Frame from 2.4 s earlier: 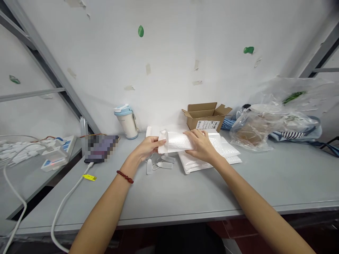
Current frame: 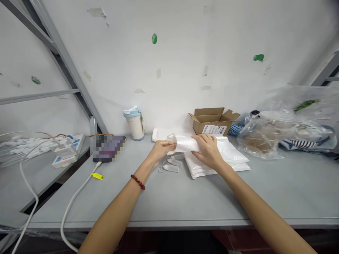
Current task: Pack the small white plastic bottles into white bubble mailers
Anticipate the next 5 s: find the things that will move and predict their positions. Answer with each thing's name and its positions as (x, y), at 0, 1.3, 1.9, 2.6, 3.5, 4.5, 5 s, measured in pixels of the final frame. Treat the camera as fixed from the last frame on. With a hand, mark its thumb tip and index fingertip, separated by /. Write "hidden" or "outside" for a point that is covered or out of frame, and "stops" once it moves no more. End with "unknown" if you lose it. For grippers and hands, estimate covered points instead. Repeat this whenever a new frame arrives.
white bubble mailer: (193, 144) (199, 142) (200, 141) (199, 142) (197, 146) (199, 145) (200, 148)
small white plastic bottle: (173, 168) (173, 168) (174, 175) (172, 167) (179, 145) hidden hidden
left hand: (179, 146)/(178, 146) (170, 140)/(170, 142) (182, 177)/(182, 172) (178, 166)/(180, 161) (182, 146)/(178, 144) (181, 142)/(179, 147) (186, 154)/(182, 152)
right hand: (194, 149)/(192, 139) (201, 146)/(194, 137) (200, 145)/(197, 136) (199, 146)/(195, 137) (195, 149)/(191, 140) (190, 150)/(187, 141) (186, 157)/(179, 143)

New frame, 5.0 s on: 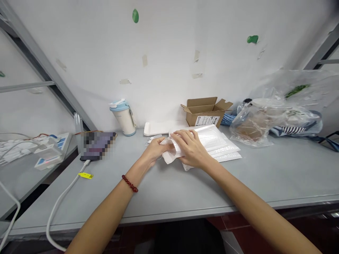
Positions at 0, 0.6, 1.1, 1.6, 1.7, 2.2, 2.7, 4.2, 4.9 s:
white bubble mailer: (192, 140) (190, 140) (190, 138) (197, 137) (198, 135) (199, 128) (199, 135) (197, 131) (197, 131)
white bubble mailer: (160, 128) (160, 128) (160, 128) (160, 128) (160, 128) (160, 128) (160, 128) (163, 127) (146, 122)
left hand: (177, 146)/(173, 145) (174, 140)/(171, 139) (164, 130)/(159, 141) (172, 138)/(173, 139) (173, 143)/(176, 136) (177, 140)/(173, 146) (182, 133)/(175, 140) (150, 129)/(152, 131) (129, 121)/(132, 122)
right hand: (178, 150)/(170, 136) (186, 141)/(171, 135) (185, 144)/(174, 137) (187, 141)/(180, 145) (188, 138)/(184, 144) (182, 135)/(184, 126) (189, 130)/(190, 123) (189, 136)/(187, 130) (189, 137)/(188, 131)

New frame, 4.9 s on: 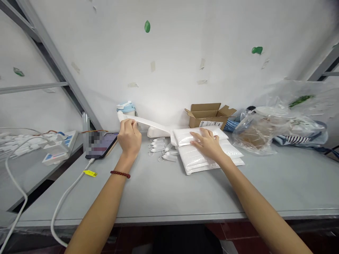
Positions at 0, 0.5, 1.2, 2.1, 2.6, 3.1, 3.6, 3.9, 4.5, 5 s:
white bubble mailer: (151, 123) (152, 111) (197, 138) (192, 141) (202, 141) stops
small white plastic bottle: hidden hidden hidden hidden (160, 149) (161, 146) (166, 138) hidden hidden hidden
small white plastic bottle: (171, 158) (171, 158) (171, 158) (171, 158) (171, 158) (171, 158) (171, 158) (171, 158) (171, 151) (167, 137)
left hand: (135, 123)/(138, 123) (133, 122)/(135, 122) (170, 138)/(169, 135) (172, 138)/(166, 145) (166, 151)/(157, 156) (161, 140)/(159, 143) (166, 134)/(166, 136) (165, 135)/(165, 134) (163, 151)/(160, 153) (164, 137)/(165, 139)
right hand: (192, 140)/(191, 134) (192, 139)/(193, 130) (194, 141)/(189, 140) (184, 150)/(181, 134) (190, 141)/(190, 129) (191, 142)/(190, 131) (188, 144)/(186, 133) (187, 144)/(185, 133) (189, 141)/(190, 130) (188, 144)/(187, 134)

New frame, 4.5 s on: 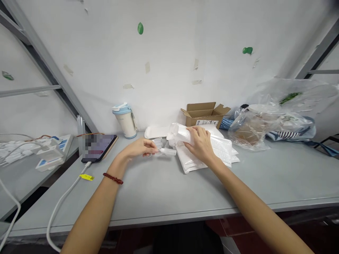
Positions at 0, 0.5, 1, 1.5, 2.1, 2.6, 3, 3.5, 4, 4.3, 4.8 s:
white bubble mailer: (198, 141) (196, 140) (192, 143) (192, 141) (194, 141) (203, 135) (210, 142) stops
white bubble mailer: (157, 131) (157, 131) (157, 131) (157, 131) (157, 131) (157, 131) (157, 131) (157, 131) (164, 129) (163, 126) (145, 117)
small white plastic bottle: (168, 152) (164, 138) hidden hidden hidden hidden hidden hidden hidden hidden hidden
left hand: (160, 152)/(157, 153) (161, 137)/(161, 140) (171, 146)/(172, 146) (171, 144)/(175, 143) (162, 136)/(163, 133) (172, 141)/(176, 140) (183, 150)/(183, 155) (167, 143)/(168, 146) (151, 135)/(151, 131) (149, 129)/(151, 127) (134, 121)/(130, 120)
right hand: (186, 141)/(186, 130) (185, 144)/(183, 133) (181, 148)/(177, 138) (184, 146)/(179, 136) (188, 142)/(178, 141) (189, 138)/(181, 138) (192, 136)/(184, 136) (184, 140)/(185, 140) stops

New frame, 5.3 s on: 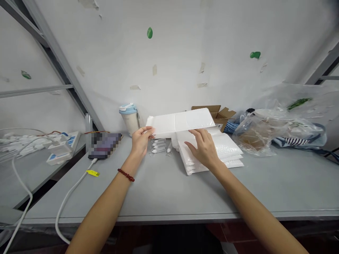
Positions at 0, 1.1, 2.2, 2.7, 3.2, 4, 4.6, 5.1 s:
white bubble mailer: (181, 122) (200, 143) (204, 143) (204, 143) (204, 143) (200, 142) (202, 142) (197, 144)
small white plastic bottle: (160, 141) hidden (163, 126) hidden hidden hidden hidden hidden
small white plastic bottle: (159, 150) (159, 150) (159, 150) (159, 150) (160, 151) (171, 140) hidden hidden
left hand: (154, 129)/(151, 128) (176, 142)/(173, 145) (157, 129)/(155, 134) (165, 135)/(165, 134) (154, 155)/(153, 156) (169, 141)/(168, 142) (175, 143)/(176, 144) (177, 145)/(175, 146)
right hand: (188, 140)/(187, 131) (183, 150)/(186, 128) (188, 142)/(188, 132) (186, 143)/(188, 131) (187, 143)/(188, 133) (185, 145)/(185, 136) (183, 146)/(184, 138) (181, 148)/(180, 140)

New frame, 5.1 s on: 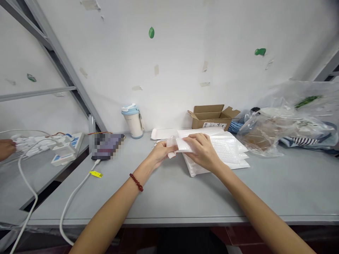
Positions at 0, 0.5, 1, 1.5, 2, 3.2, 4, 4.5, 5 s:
white bubble mailer: (201, 145) (194, 141) (197, 141) (198, 142) (202, 142) (207, 138) (203, 140) (205, 132) (207, 131)
left hand: (180, 146)/(178, 147) (183, 147)/(181, 144) (179, 142)/(178, 143) (175, 136)/(174, 147) (174, 139)/(176, 141) (178, 143)/(182, 143) (182, 142)/(177, 149) (182, 133)/(183, 136) (162, 137)/(164, 136)
right hand: (184, 149)/(183, 140) (194, 147)/(180, 138) (192, 146)/(182, 135) (194, 145)/(183, 140) (191, 146)/(183, 145) (204, 139)/(196, 136) (198, 136)/(195, 133) (201, 135)/(200, 133) (201, 136)/(200, 133)

